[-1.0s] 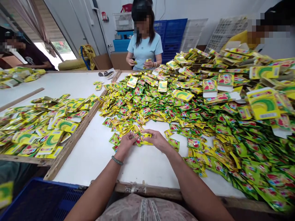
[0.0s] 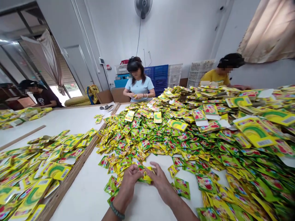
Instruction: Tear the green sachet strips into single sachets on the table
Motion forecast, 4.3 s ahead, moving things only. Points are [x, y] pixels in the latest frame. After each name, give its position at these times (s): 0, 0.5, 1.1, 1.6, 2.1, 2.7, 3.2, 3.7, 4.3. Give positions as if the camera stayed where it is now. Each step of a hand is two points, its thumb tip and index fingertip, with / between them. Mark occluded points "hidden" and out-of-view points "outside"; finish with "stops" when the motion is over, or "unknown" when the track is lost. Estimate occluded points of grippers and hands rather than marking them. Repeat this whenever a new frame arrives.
small yellow carton: [130, 115] [129, 114] [136, 157] [139, 171] [147, 187] [143, 183] [137, 192] hidden hidden
bunch of green and yellow sachets: [145, 174] [153, 168] [153, 169] [154, 167] [157, 175] hidden hidden hidden hidden
left hand: [145, 171]/[140, 172] [136, 120]/[130, 112] [136, 149]/[133, 152] [140, 173]/[138, 168] [147, 182]/[146, 181] [143, 179]/[145, 174] [141, 181]/[141, 176] unknown
right hand: [148, 169]/[149, 163] [152, 165]/[155, 165] [152, 170]/[152, 166] [154, 167]/[155, 164] [155, 175]/[153, 172] [151, 172]/[149, 162] [143, 178]/[144, 163] [127, 167]/[125, 158] [138, 171]/[138, 170]

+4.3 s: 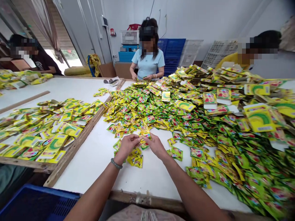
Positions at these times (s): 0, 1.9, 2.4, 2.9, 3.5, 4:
small yellow carton: hidden hidden [199, 97] [155, 97] [140, 141] [142, 147]
left hand: [143, 140]/[141, 139] [226, 146]/[228, 125] [213, 107]/[191, 97] [154, 101]/[150, 102] [141, 145]/[140, 133] [144, 146]/[145, 141]

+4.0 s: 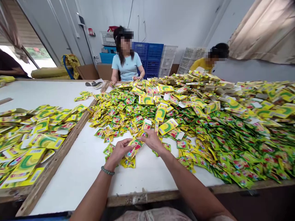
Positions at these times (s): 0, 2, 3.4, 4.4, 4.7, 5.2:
small yellow carton: [134, 147] [51, 128] hidden hidden hidden hidden
bunch of green and yellow sachets: hidden [158, 150] [148, 153] [142, 152] [145, 154] [151, 153]
left hand: [136, 145]/[137, 141] [87, 130]/[69, 123] [150, 148]/[147, 151] [146, 150]/[141, 149] [145, 147]/[141, 153] [151, 151]/[149, 150]
right hand: [139, 137]/[140, 134] [157, 145]/[154, 146] [151, 151]/[150, 147] [155, 152]/[159, 151] [149, 150]/[153, 150] [153, 151]/[151, 151]

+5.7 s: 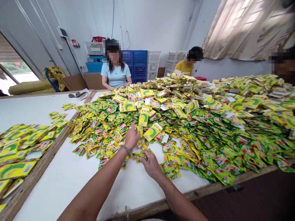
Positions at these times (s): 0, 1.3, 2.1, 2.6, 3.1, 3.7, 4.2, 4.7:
small yellow carton: [139, 131] [125, 165] [120, 170] [110, 164] hidden hidden hidden hidden
bunch of green and yellow sachets: [140, 157] [134, 152] hidden hidden hidden hidden hidden hidden
bunch of green and yellow sachets: hidden hidden hidden hidden [142, 147] [133, 160] [143, 158] [141, 161]
left hand: [139, 133]/[136, 123] [126, 164]/[129, 159] [124, 165]/[125, 162] [110, 160]/[112, 157] [81, 148]/[78, 146] [132, 161]/[129, 160] [142, 164]/[139, 162] [138, 157]/[139, 158]
right hand: [140, 157]/[139, 155] [134, 153]/[133, 152] [127, 160]/[124, 157] [129, 154]/[126, 151] [142, 150]/[140, 145] [134, 155]/[133, 159] [142, 151]/[142, 154] [142, 162]/[141, 162]

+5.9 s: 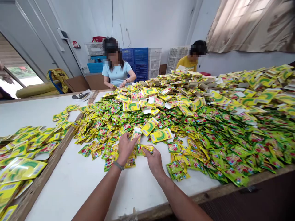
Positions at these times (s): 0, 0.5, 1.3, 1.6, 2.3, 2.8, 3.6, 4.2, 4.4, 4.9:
small yellow carton: [136, 136] [130, 153] [132, 157] [129, 158] [127, 160] [39, 147] hidden hidden hidden hidden
small yellow carton: [149, 126] [149, 126] [149, 126] [149, 126] [149, 126] [149, 126] [149, 126] [149, 126] [149, 126] [149, 143]
bunch of green and yellow sachets: [146, 149] [145, 138] hidden hidden hidden hidden hidden hidden hidden hidden
bunch of green and yellow sachets: hidden hidden hidden hidden hidden hidden [129, 163] [132, 156] [137, 154] [163, 135]
left hand: [139, 137]/[133, 136] [131, 149]/[130, 149] [136, 156]/[135, 151] [134, 154]/[132, 149] [130, 152]/[130, 150] [61, 143]/[43, 141] [108, 161]/[102, 163] [128, 158]/[124, 159] [132, 152]/[127, 152] [152, 146]/[146, 138]
right hand: [143, 148]/[143, 148] [143, 139]/[143, 138] [140, 149]/[138, 147] [138, 149]/[136, 147] [128, 157]/[128, 150] [143, 148]/[147, 136] [128, 164]/[129, 161] [133, 155]/[133, 150] [136, 153]/[136, 149] [164, 133]/[162, 131]

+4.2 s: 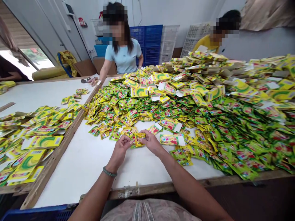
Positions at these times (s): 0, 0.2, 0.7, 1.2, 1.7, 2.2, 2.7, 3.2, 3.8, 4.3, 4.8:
small yellow carton: [154, 130] [154, 130] [154, 130] [145, 142] [142, 146] [140, 144] [138, 150] [132, 139] [92, 128] hidden hidden
bunch of green and yellow sachets: [137, 139] [142, 138] [171, 122] [155, 135] [149, 138] hidden hidden hidden hidden hidden hidden
bunch of green and yellow sachets: hidden hidden hidden hidden hidden hidden hidden hidden [153, 128] [146, 133] [139, 138]
left hand: [134, 141]/[130, 141] [138, 136]/[133, 136] [158, 133]/[152, 125] [148, 138]/[145, 138] [145, 140]/[145, 139] [144, 141]/[144, 138] [144, 143]/[144, 140] [132, 135]/[133, 132] [95, 126]/[93, 125] [115, 134]/[113, 137] [126, 140]/[121, 138]
right hand: [138, 139]/[138, 134] [142, 137]/[142, 134] [171, 121]/[169, 119] [155, 133]/[153, 132] [148, 138]/[145, 137] [146, 136]/[146, 131] [140, 140]/[139, 132] [137, 136]/[139, 128] [150, 129]/[153, 123] [147, 134]/[146, 131] [143, 136]/[140, 129]

